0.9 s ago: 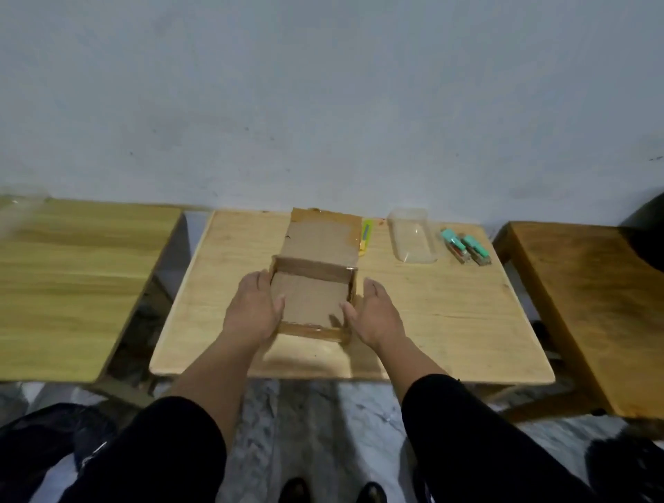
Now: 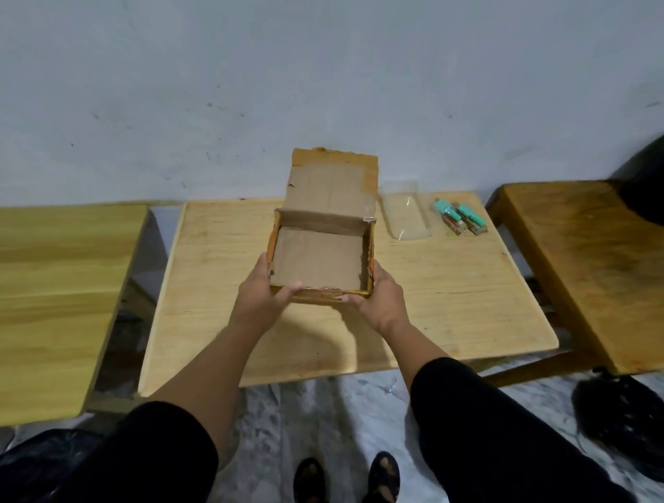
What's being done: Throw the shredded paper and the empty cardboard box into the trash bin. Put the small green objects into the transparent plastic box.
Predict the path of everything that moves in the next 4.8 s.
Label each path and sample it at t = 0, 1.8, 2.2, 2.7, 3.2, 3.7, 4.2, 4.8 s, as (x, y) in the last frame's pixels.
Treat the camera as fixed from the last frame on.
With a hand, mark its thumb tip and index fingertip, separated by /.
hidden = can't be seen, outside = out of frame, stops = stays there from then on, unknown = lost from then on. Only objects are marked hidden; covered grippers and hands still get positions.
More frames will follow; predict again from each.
brown cardboard box: (323, 241) (511, 440) (472, 442) stops
left hand: (301, 281)/(268, 254) (589, 444)/(589, 416) outside outside (537, 177)/(516, 159) (423, 229)/(392, 208) (420, 228)/(390, 206) (416, 229)/(390, 204)
right hand: (339, 298)/(367, 262) outside outside outside (603, 200)/(629, 181) (474, 232)/(494, 213) (452, 231)/(479, 211) (451, 224)/(468, 212)

